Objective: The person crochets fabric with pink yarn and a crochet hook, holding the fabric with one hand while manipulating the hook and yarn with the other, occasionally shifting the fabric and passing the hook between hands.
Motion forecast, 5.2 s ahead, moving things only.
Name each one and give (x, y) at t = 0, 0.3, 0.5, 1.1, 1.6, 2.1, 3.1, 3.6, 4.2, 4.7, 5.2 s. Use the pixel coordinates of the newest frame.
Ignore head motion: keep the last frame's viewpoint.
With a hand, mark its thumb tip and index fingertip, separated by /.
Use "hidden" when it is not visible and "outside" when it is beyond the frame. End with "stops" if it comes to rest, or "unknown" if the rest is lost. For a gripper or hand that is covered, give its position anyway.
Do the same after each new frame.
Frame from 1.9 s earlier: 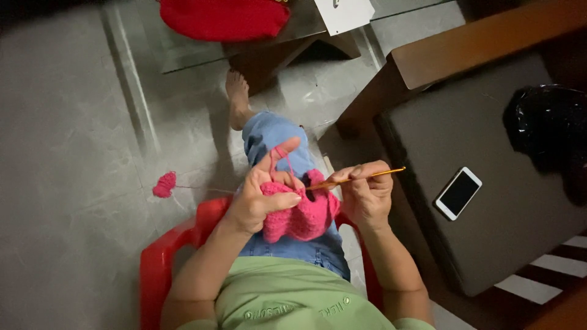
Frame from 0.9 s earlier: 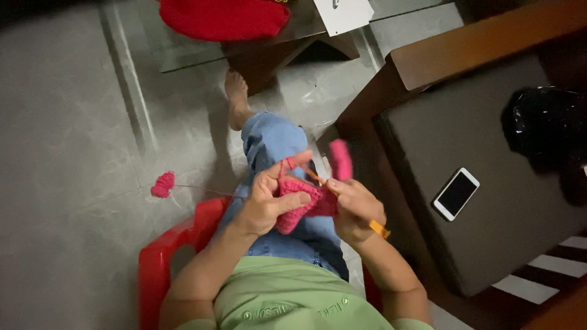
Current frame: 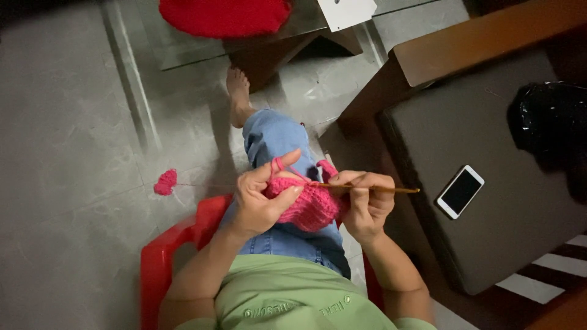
pink crocheted fabric: (309, 204) (313, 199) (310, 193) (309, 203) (320, 215) (319, 217) (310, 208) (305, 212) (306, 203) (314, 210) (308, 201)
gold crochet hook: (363, 188) (355, 211) (327, 206) (368, 207) (347, 186) (358, 190) (369, 189) (365, 189) (332, 187) (350, 178) (346, 195)
left hand: (299, 190)/(295, 156) (306, 182)/(301, 150) (307, 188)/(289, 142) (301, 192)/(295, 158) (315, 197)/(309, 158) (311, 230)/(275, 129) (306, 195)/(286, 134) (310, 229)/(316, 154) (319, 192)/(301, 143) (310, 199)/(304, 153) (313, 204)/(303, 149)
right hand: (362, 185)/(359, 188) (338, 206)/(333, 204) (320, 197)/(318, 200) (362, 203)/(355, 198) (343, 183)/(343, 185) (345, 190)/(347, 188) (373, 190)/(368, 187) (369, 188)/(368, 186) (327, 185)/(334, 186) (361, 174)/(356, 172) (336, 197)/(337, 197)

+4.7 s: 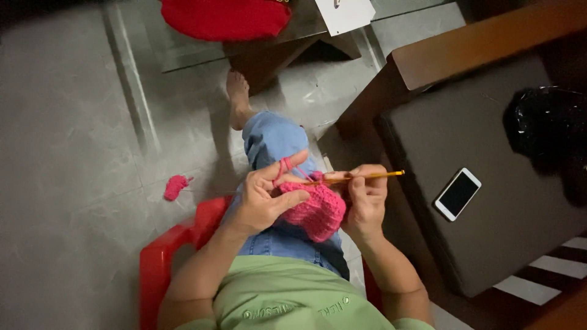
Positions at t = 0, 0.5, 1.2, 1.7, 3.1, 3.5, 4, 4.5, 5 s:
gold crochet hook: (350, 179) (346, 196) (365, 185) (362, 193) (365, 193) (347, 201) (340, 216) (336, 203) (369, 206)
left hand: (311, 199)/(305, 153) (314, 205)/(303, 150) (303, 200)/(306, 159) (303, 199)/(306, 162) (304, 188)/(300, 174) (319, 206)/(307, 146) (318, 207)/(288, 135) (308, 201)/(279, 133) (305, 207)/(274, 132)
right hand: (361, 174)/(355, 173) (336, 198)/(337, 198) (368, 183)/(367, 181) (360, 190)/(361, 197) (362, 191)/(365, 191) (338, 201)/(343, 200) (329, 226)/(332, 218) (333, 211)/(334, 208) (375, 210)/(374, 204)

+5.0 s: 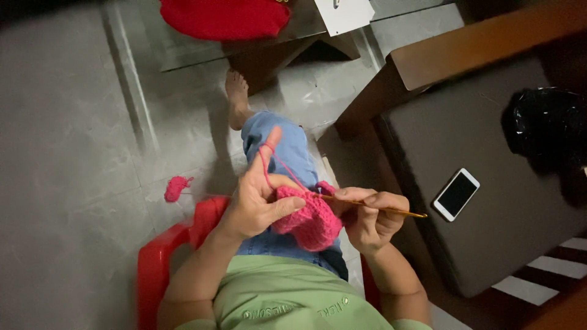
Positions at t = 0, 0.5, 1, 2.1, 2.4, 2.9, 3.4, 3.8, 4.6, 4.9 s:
pink crocheted fabric: (310, 218) (310, 220) (316, 203) (321, 210) (311, 214) (323, 208) (311, 224) (324, 211) (308, 221) (319, 213)
gold crochet hook: (370, 205) (363, 199) (323, 196) (363, 202) (369, 204) (368, 208) (365, 210) (361, 204) (364, 207) (356, 196)
left hand: (305, 206)/(275, 132) (306, 200)/(285, 134) (316, 198)/(286, 137) (316, 201)/(287, 136) (309, 202)/(297, 139) (315, 205)/(299, 143) (275, 172)/(301, 148) (322, 205)/(285, 147) (298, 203)/(289, 145) (314, 203)/(300, 147)
right hand: (376, 209)/(374, 203) (367, 200)/(365, 199) (323, 215)/(323, 208) (361, 203)/(367, 203) (368, 204)/(373, 204) (368, 210)/(374, 207) (366, 211)/(373, 210) (359, 203)/(367, 202) (365, 207)/(375, 204) (360, 196)/(367, 194)

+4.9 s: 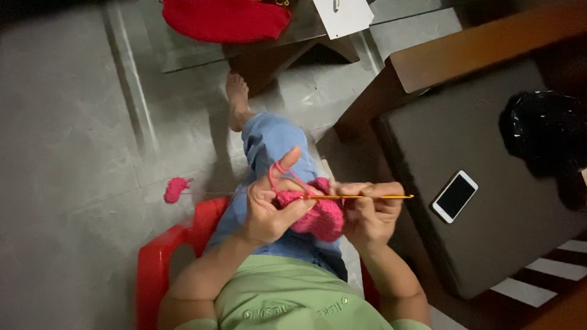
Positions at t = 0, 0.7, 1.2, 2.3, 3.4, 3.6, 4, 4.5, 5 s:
pink crocheted fabric: (319, 214) (308, 205) (311, 209) (308, 205) (313, 196) (309, 200) (308, 211) stops
gold crochet hook: (356, 197) (350, 195) (367, 192) (358, 216) (332, 203) (336, 201) (371, 199) (366, 193) (331, 198)
left hand: (314, 203)/(300, 149) (316, 204)/(307, 152) (306, 200)/(303, 154) (299, 190)/(300, 182) (312, 195)/(268, 135) (309, 199)/(275, 133) (304, 197)/(279, 135) (300, 192)/(287, 139) (311, 193)/(286, 142)
right hand: (360, 197)/(367, 195) (344, 188)/(331, 191) (371, 192)/(368, 189) (351, 217)/(359, 214) (327, 207)/(319, 204) (335, 203)/(334, 204) (378, 203)/(373, 198) (374, 193)/(371, 192) (323, 203)/(329, 201)

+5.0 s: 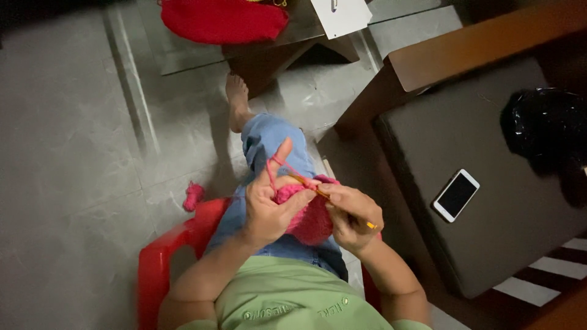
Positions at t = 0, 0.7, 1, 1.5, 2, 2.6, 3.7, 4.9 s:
pink crocheted fabric: (310, 214) (299, 206) (297, 211) (310, 196) (308, 204) (313, 205) (310, 210) (309, 212)
gold crochet hook: (331, 199) (365, 200) (365, 197) (340, 202) (353, 187) (359, 203) (370, 203) (339, 201)
left hand: (311, 194)/(285, 143) (305, 198)/(292, 138) (302, 203)/(301, 148) (312, 194)/(299, 144) (304, 192)/(296, 144) (300, 188)/(295, 155) (302, 189)/(294, 156) (316, 201)/(303, 146)
right hand: (324, 204)/(329, 202) (365, 204)/(368, 201) (371, 197)/(374, 194) (336, 187)/(333, 184) (369, 187)/(363, 183) (355, 201)/(344, 209) (377, 207)/(374, 201) (334, 205)/(336, 206)

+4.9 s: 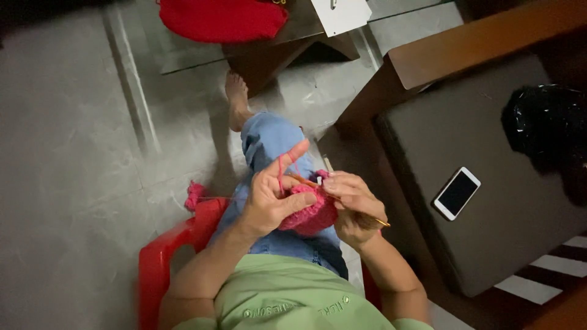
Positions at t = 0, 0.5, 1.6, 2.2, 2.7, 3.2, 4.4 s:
pink crocheted fabric: (309, 210) (305, 203) (307, 198) (299, 204) (303, 203) (308, 201) (302, 198)
gold crochet hook: (339, 199) (368, 195) (333, 196) (365, 188) (351, 174) (363, 186) (364, 177)
left hand: (316, 199)/(303, 144) (303, 193)/(306, 158) (318, 195)/(281, 136) (303, 206)/(293, 137) (306, 199)/(298, 142) (312, 195)/(278, 134) (303, 182)/(305, 167)
right hand: (334, 204)/(336, 204) (369, 196)/(376, 195) (324, 204)/(329, 205) (368, 189)/(373, 187) (357, 170)/(358, 168) (364, 186)/(369, 186) (365, 173)/(371, 174)

